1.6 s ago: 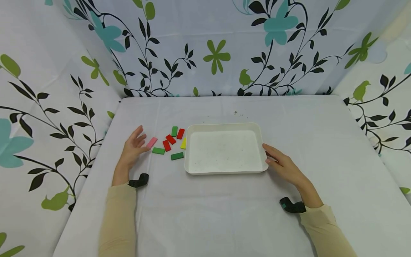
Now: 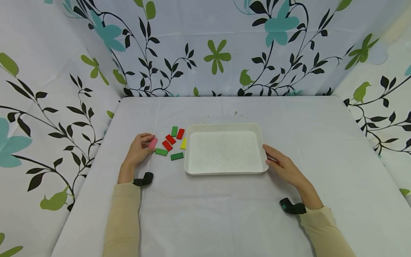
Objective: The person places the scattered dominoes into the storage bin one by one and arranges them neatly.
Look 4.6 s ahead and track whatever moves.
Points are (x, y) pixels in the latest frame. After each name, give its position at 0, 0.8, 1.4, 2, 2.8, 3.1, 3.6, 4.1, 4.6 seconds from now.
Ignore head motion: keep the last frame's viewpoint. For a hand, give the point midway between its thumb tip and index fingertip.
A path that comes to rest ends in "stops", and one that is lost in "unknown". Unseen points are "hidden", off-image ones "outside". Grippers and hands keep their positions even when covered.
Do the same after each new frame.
pink domino: (153, 143) (154, 143) (152, 142) (156, 134) (202, 118) (219, 117) (234, 125) (244, 130) (249, 134)
left hand: (151, 142) (152, 143) (150, 142) (155, 134) (200, 117) (216, 116) (230, 124) (241, 130) (247, 134)

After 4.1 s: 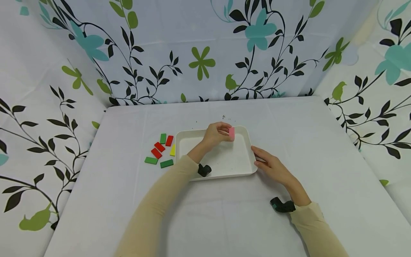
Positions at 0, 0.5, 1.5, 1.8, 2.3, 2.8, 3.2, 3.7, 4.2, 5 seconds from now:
pink domino: (232, 133) (237, 136) (240, 138) stops
left hand: (229, 134) (235, 137) (236, 139) (236, 139) (236, 139) (236, 139) (237, 138) (233, 124) (185, 122) (137, 145)

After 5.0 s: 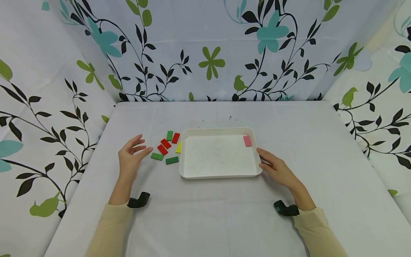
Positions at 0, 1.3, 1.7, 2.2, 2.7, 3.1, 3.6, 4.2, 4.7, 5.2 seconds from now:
green domino: (157, 156) (157, 156) (157, 156) (157, 155) (157, 154) (157, 154) (158, 152) (172, 128) (205, 120) (225, 122)
left hand: (144, 141) (152, 155) (153, 155) (153, 154) (154, 152) (154, 153) (156, 151) (169, 127) (201, 121) (221, 123)

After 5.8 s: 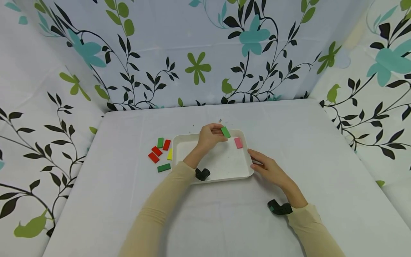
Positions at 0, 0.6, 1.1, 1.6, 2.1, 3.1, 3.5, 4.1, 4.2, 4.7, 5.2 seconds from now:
green domino: (226, 132) (231, 139) (232, 141) stops
left hand: (222, 133) (228, 139) (229, 141) (228, 142) (229, 142) (229, 143) (229, 143) (231, 136) (229, 133) (199, 124) (149, 129)

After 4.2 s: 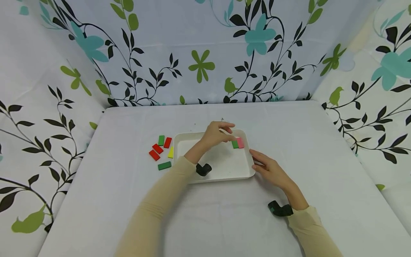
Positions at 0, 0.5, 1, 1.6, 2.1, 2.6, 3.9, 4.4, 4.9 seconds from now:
red domino: (154, 155) (154, 155) (154, 155) (154, 155) (154, 155) (154, 155) (153, 153) (150, 151) (149, 148)
left hand: (232, 132) (202, 122) (151, 127) (142, 146) (147, 151) (149, 154) (149, 154) (148, 152) (146, 147)

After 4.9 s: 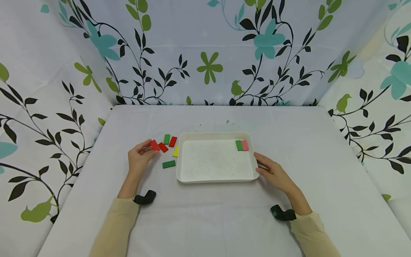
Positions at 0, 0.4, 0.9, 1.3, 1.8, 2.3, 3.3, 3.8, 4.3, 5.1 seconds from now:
red domino: (155, 146) (166, 134) (196, 124) (211, 126) (227, 134) (233, 140) (233, 144) stops
left hand: (152, 145) (162, 133) (192, 123) (208, 125) (223, 133) (229, 140) (230, 144) stops

